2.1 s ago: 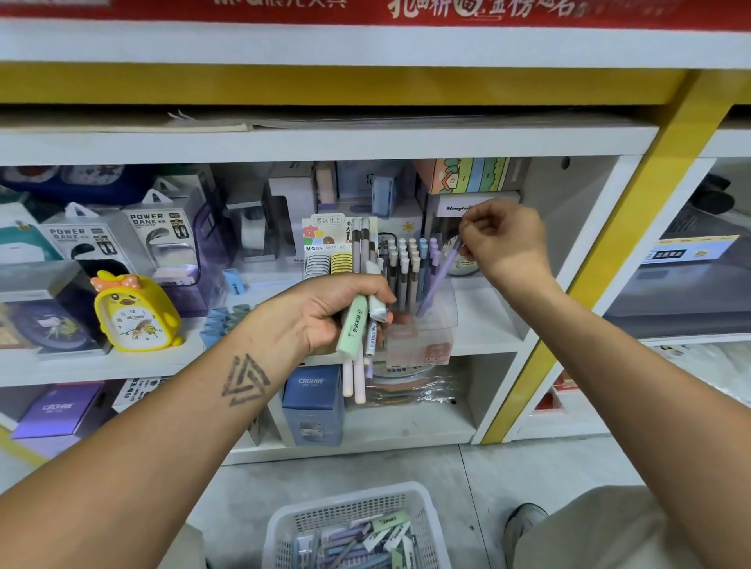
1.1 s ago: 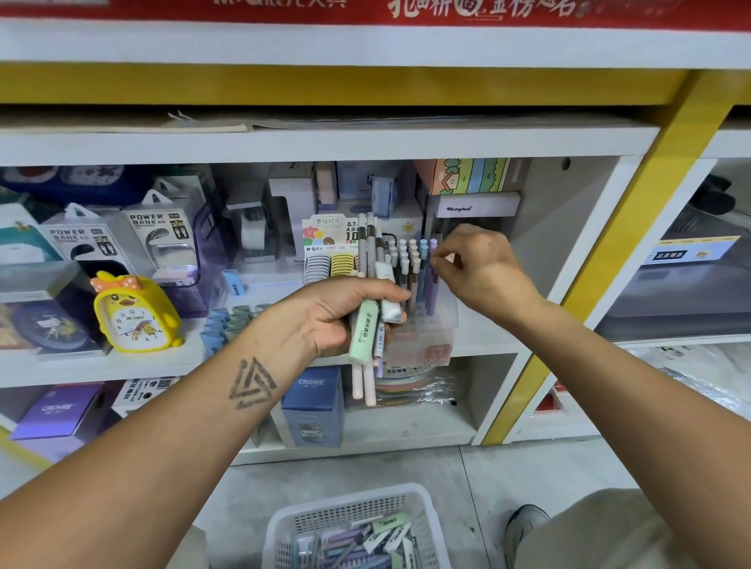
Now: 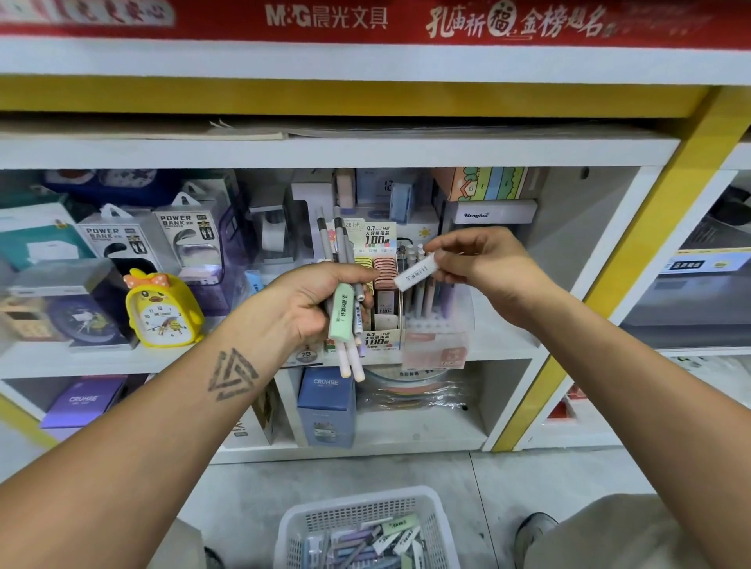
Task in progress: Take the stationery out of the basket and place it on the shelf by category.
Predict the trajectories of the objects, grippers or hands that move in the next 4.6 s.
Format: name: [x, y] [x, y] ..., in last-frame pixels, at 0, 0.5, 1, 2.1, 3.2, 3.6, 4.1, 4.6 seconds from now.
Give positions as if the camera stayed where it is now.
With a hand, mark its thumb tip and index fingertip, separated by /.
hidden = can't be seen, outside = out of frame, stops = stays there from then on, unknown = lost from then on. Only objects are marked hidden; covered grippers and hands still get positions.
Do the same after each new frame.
bunch of pastel pens and erasers: [343, 305] [300, 303] [239, 304] [201, 326] [284, 297] [224, 314] [195, 324] [192, 328]
white eraser: [415, 273] [381, 278] [334, 286] [282, 310] hidden hidden hidden hidden
green eraser: [341, 312] [300, 317] [238, 313] [207, 332] [317, 306] [283, 277] [258, 297] [264, 311]
left hand: [381, 286]/[374, 285] [339, 288]/[333, 287] [275, 284]/[263, 282] [237, 303]/[234, 302] [302, 274]/[299, 275] [240, 282]/[235, 278] [213, 293]/[208, 289] [215, 295]/[206, 290]
right hand: [437, 261]/[428, 253] [402, 275]/[391, 263] [352, 278]/[344, 263] [292, 294]/[286, 298] [324, 305]/[302, 271] [304, 260]/[287, 249] [261, 280]/[266, 282] [261, 292]/[265, 293]

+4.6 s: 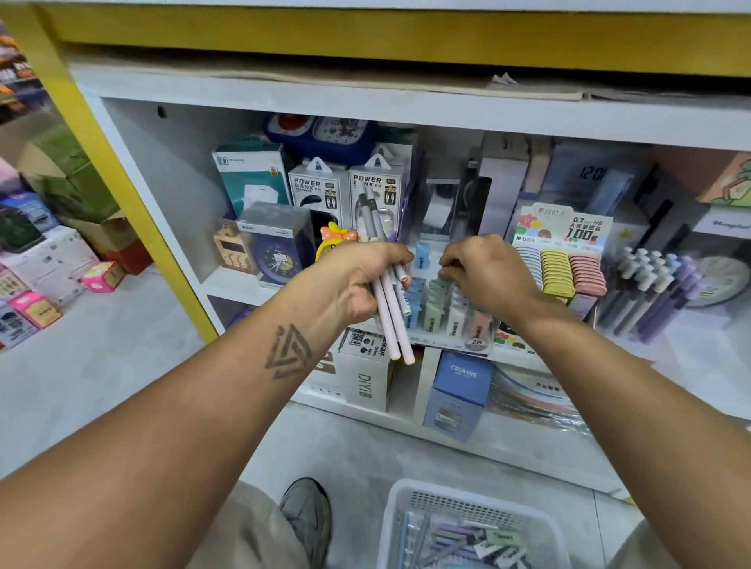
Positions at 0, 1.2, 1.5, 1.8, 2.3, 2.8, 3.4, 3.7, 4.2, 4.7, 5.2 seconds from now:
bunch of pastel pens and erasers: [386, 292] [570, 325] [583, 318] [577, 314] [566, 315] [567, 317] [578, 321] [564, 316] [563, 317] [569, 319] [577, 325]
pale pink pen: hidden [662, 273] [691, 289] [659, 300] [637, 308] hidden hidden hidden hidden hidden hidden
light grey pen: hidden hidden hidden hidden [586, 316] [595, 312] [613, 318] [657, 297] [644, 304] [638, 304] hidden
dark grey pen: hidden hidden hidden hidden hidden hidden [620, 289] [599, 282] [600, 288] [610, 290] [620, 298]
left hand: [412, 263]/[406, 257] [639, 298]/[629, 310] [632, 302]/[628, 304] [619, 295]/[623, 300] [616, 293]/[619, 302] [628, 292]/[631, 303] [650, 296]/[648, 304] [622, 293]/[625, 301] [624, 298]/[623, 302] [629, 298]/[630, 304] [651, 303]/[647, 308]
right hand: [441, 269]/[443, 271] [705, 236]/[700, 232] [725, 243]/[735, 229] [687, 265]/[686, 259] [645, 282]/[644, 282] [642, 275]/[643, 266] [657, 256]/[661, 254] [676, 264]/[686, 246] [652, 278]/[669, 264] [641, 283]/[656, 269] [662, 254]/[657, 261]

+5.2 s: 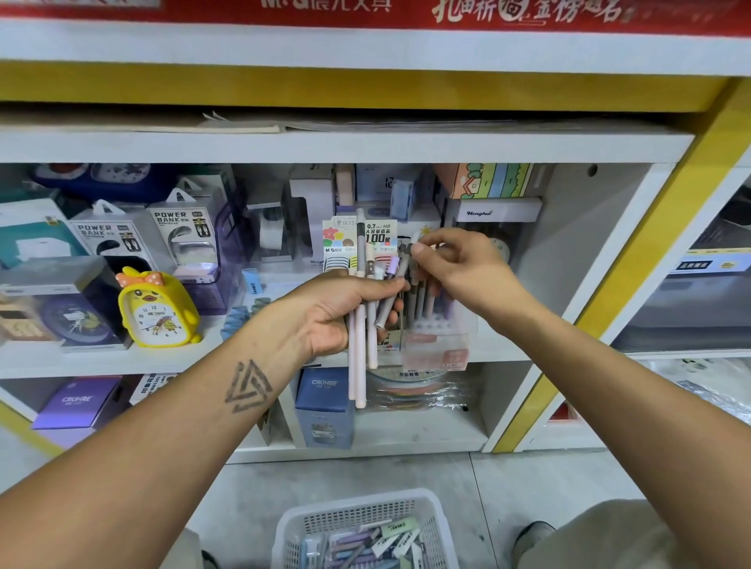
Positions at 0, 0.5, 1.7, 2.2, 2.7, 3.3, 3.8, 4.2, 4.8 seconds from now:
bunch of pastel pens and erasers: [360, 320] [358, 319] [382, 321] [373, 316] [388, 328] [388, 337] [337, 348] [345, 339] [363, 345]
dark grey pen: [393, 289] [438, 277] hidden hidden hidden hidden hidden hidden hidden
purple pen: hidden [382, 292] [414, 319] [465, 292] [462, 294] hidden hidden hidden hidden
pale pink pen: hidden hidden hidden hidden hidden [412, 284] [440, 276] [424, 306] hidden
left hand: [407, 289]/[411, 293] [402, 300]/[405, 299] [431, 303]/[447, 305] [411, 292]/[411, 294] [429, 307]/[423, 307] [441, 329]/[431, 326] [383, 316]/[375, 314] [380, 300]/[385, 304] [402, 306]/[423, 304]
right hand: [414, 247]/[419, 252] [447, 232]/[454, 222] [430, 260]/[430, 263] [477, 248]/[476, 245] [469, 259]/[475, 256] [439, 239]/[440, 242] [456, 228]/[462, 223] [418, 286]/[432, 281] [404, 265]/[402, 267]

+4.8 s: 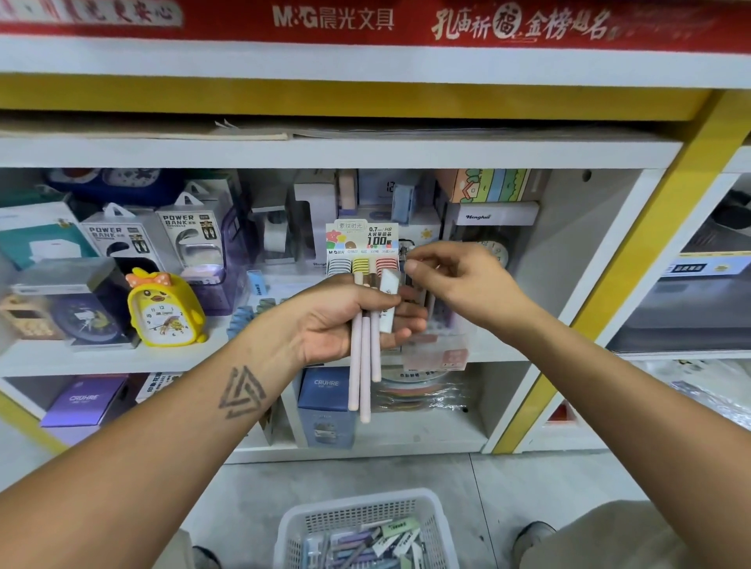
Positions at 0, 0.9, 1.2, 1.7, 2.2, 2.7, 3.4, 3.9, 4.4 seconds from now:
bunch of pastel pens and erasers: [365, 343] [245, 311] [204, 340] [182, 346] [186, 350] [189, 349] [249, 298] [331, 291] [327, 313]
white eraser: [388, 300] [323, 290] [290, 285] [279, 274] [288, 299] [288, 301] hidden hidden hidden
green eraser: hidden hidden hidden hidden hidden hidden [244, 324] [320, 302] [386, 284]
left hand: [403, 305]/[423, 304] [262, 272]/[270, 264] [223, 298]/[231, 291] [204, 302]/[210, 294] [204, 306]/[213, 297] [206, 307]/[216, 297] [238, 246]/[247, 239] [328, 236]/[336, 235] [359, 250]/[358, 261]
right hand: [405, 266]/[403, 268] [338, 274]/[339, 269] [312, 285]/[299, 273] [294, 257]/[286, 257] [291, 283]/[285, 282] [291, 283]/[288, 285] [255, 303]/[242, 317] [346, 317]/[331, 307] [411, 281]/[407, 272]

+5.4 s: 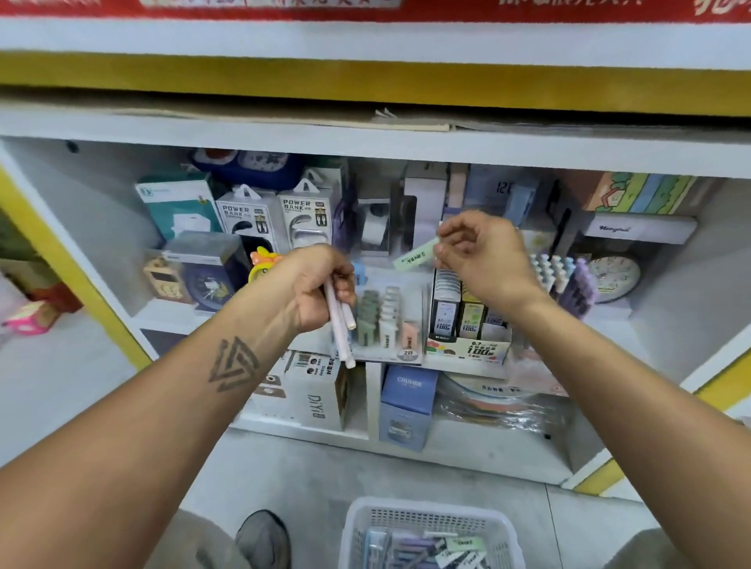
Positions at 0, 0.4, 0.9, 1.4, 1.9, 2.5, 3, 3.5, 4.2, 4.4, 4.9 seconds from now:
bunch of pastel pens and erasers: [339, 314] [310, 320] [313, 319] [403, 332] [481, 356] [498, 344] [505, 320] [521, 346] [501, 326] [505, 325] [521, 341]
green eraser: [417, 255] [371, 289] [371, 301] hidden hidden hidden hidden hidden hidden hidden hidden
pink pen: hidden hidden hidden [421, 321] [587, 299] [567, 317] [556, 320] hidden hidden hidden hidden
pink pen: hidden hidden hidden hidden hidden hidden hidden [528, 340] [581, 317] [574, 320] [562, 328]
pink pen: hidden hidden hidden hidden hidden hidden hidden hidden [504, 327] [508, 325] [524, 341]
left hand: [347, 279]/[348, 267] [324, 284]/[337, 271] [328, 283]/[343, 269] [450, 298]/[468, 298] [512, 303]/[515, 304] [519, 308]/[529, 307] [521, 274]/[543, 279] [557, 326]/[571, 311] [512, 313]/[542, 295] [508, 327]/[542, 303] [545, 330]/[536, 302]
right hand: [438, 247]/[436, 237] [389, 274]/[384, 278] [386, 289]/[371, 292] [438, 243]/[428, 245] [607, 244]/[618, 243] [571, 284]/[576, 281] [559, 291]/[563, 295] [547, 270]/[544, 271] [593, 281]/[593, 277] [583, 288]/[584, 283] [568, 302]/[572, 301]

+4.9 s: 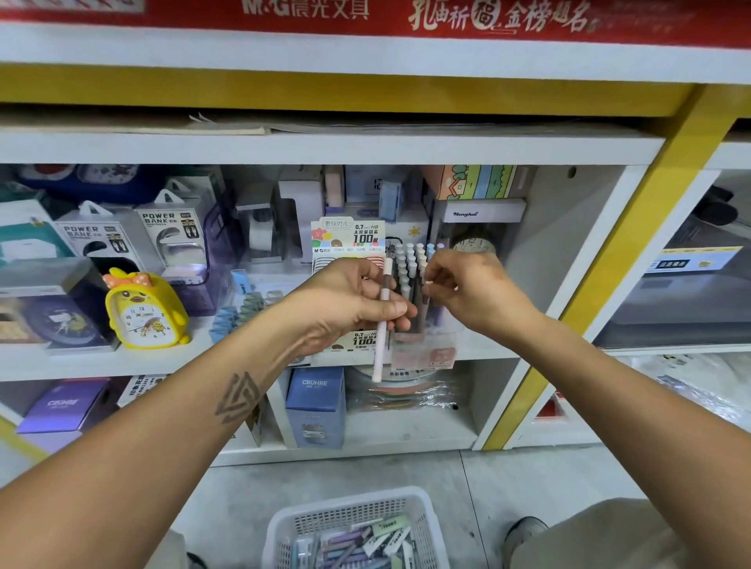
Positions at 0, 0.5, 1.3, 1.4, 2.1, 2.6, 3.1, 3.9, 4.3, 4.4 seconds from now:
pink pen: [381, 325] [423, 287] [427, 310] [427, 310] hidden hidden hidden hidden hidden hidden
bunch of blue and purple pens: hidden hidden hidden hidden outside outside outside [338, 560] outside outside
left hand: [400, 312]/[391, 287] [397, 272]/[403, 262] [386, 304]/[409, 270] [374, 303]/[399, 279] outside outside outside outside outside outside
right hand: [425, 284]/[429, 282] [451, 230]/[447, 223] [445, 274]/[434, 274] [455, 272]/[438, 269] outside/[409, 564] outside outside outside outside outside

